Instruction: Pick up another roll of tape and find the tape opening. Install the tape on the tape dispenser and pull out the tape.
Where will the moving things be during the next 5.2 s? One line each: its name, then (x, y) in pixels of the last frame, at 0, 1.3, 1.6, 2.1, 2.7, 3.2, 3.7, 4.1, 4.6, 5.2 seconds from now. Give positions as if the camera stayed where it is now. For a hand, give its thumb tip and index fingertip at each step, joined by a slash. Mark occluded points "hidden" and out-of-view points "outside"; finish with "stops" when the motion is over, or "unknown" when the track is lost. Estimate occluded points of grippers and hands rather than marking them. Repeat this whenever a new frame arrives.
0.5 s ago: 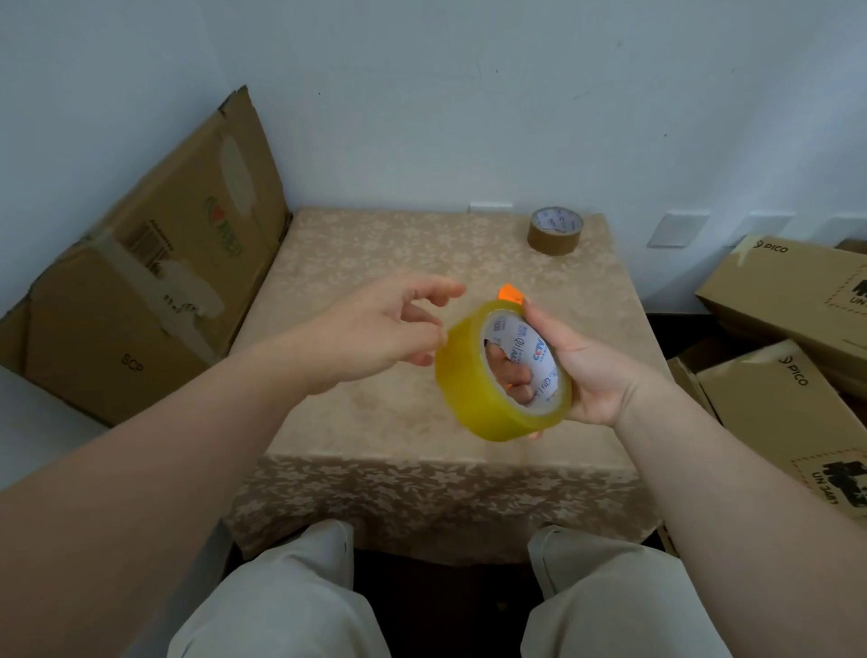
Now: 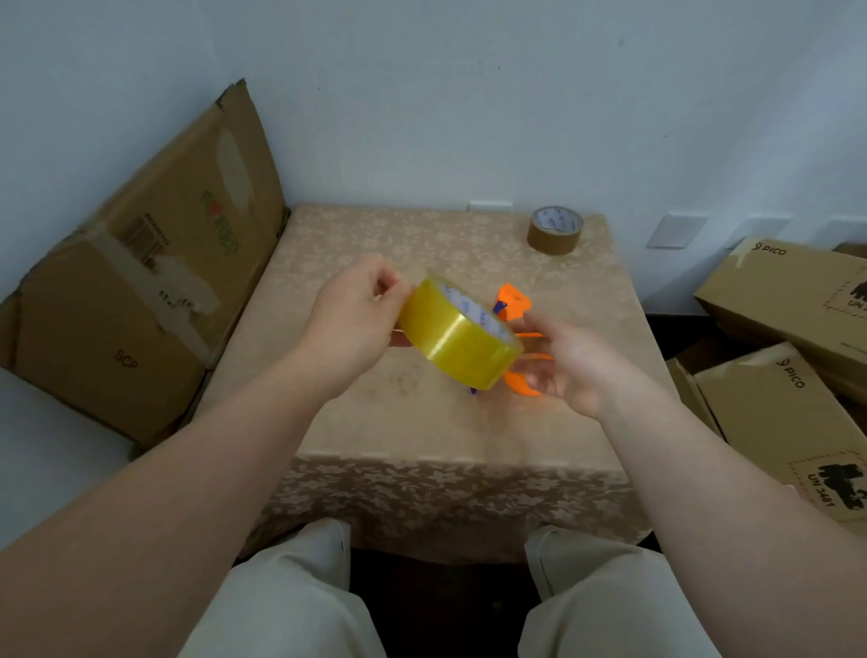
yellowish clear tape roll: (459, 332) (466, 344) (470, 346) (431, 382) (472, 285) (517, 265) (518, 258) (507, 264) (489, 261) (488, 262)
orange and blue tape dispenser: (512, 339) (495, 274) (490, 276) (448, 329) (464, 335) (505, 313) (504, 311) (502, 315) (483, 310) (464, 312)
left hand: (404, 282)/(404, 297) (409, 304)/(414, 310) (413, 317)/(426, 327) (407, 324)/(420, 315) (446, 293)/(447, 301) (450, 286)/(460, 288) (431, 272)/(439, 268) (443, 284)/(454, 286) (431, 266)/(430, 272) (394, 234)/(403, 258)
right hand: (513, 315)/(502, 331) (502, 281)/(480, 275) (517, 278)/(476, 273) (476, 391)/(436, 373) (475, 370)/(481, 347) (486, 336)/(494, 303) (479, 336)/(493, 274) (473, 353)/(476, 317) (468, 367)/(476, 336) (461, 378)/(462, 334)

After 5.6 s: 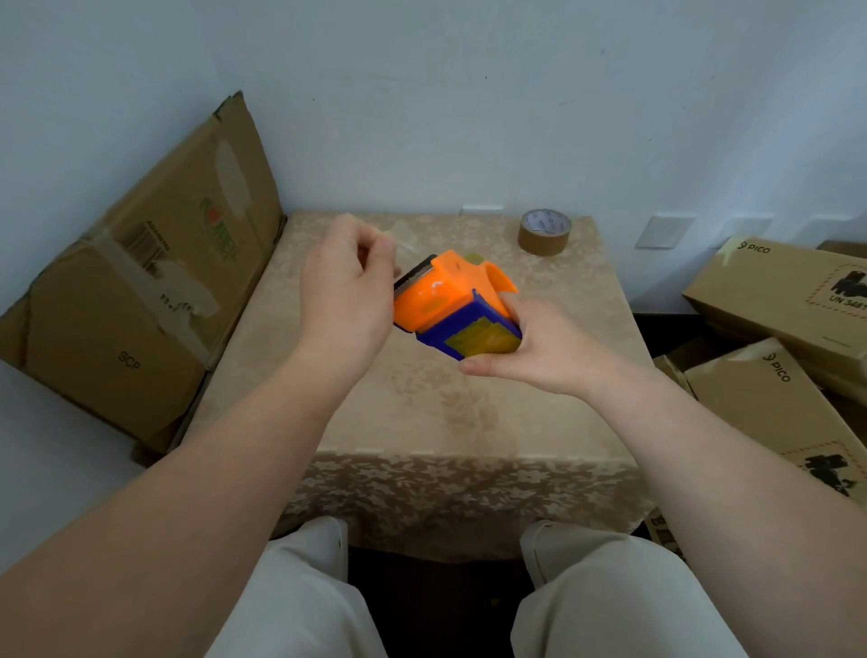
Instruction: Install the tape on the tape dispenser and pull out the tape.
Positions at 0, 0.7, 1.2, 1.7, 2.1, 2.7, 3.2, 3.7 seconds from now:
yellowish clear tape roll: (473, 261) hidden hidden (448, 329) (428, 309) (424, 315) (433, 315) (432, 315)
orange and blue tape dispenser: (457, 307) (449, 315) (434, 295) (436, 276) (437, 274) (440, 289) stops
left hand: (379, 235)/(388, 253) (384, 234)/(389, 251) (381, 235)/(389, 240) (407, 267)/(396, 268) (435, 282)/(429, 290) (406, 286)/(408, 277) (408, 300)/(410, 291) (412, 300)/(405, 288)
right hand: (456, 365)/(462, 326) (453, 364)/(450, 324) (435, 325)/(442, 306) (429, 300)/(442, 298) (440, 278)/(426, 285) (436, 297)/(447, 296) (449, 304)/(454, 301) (449, 300)/(462, 294)

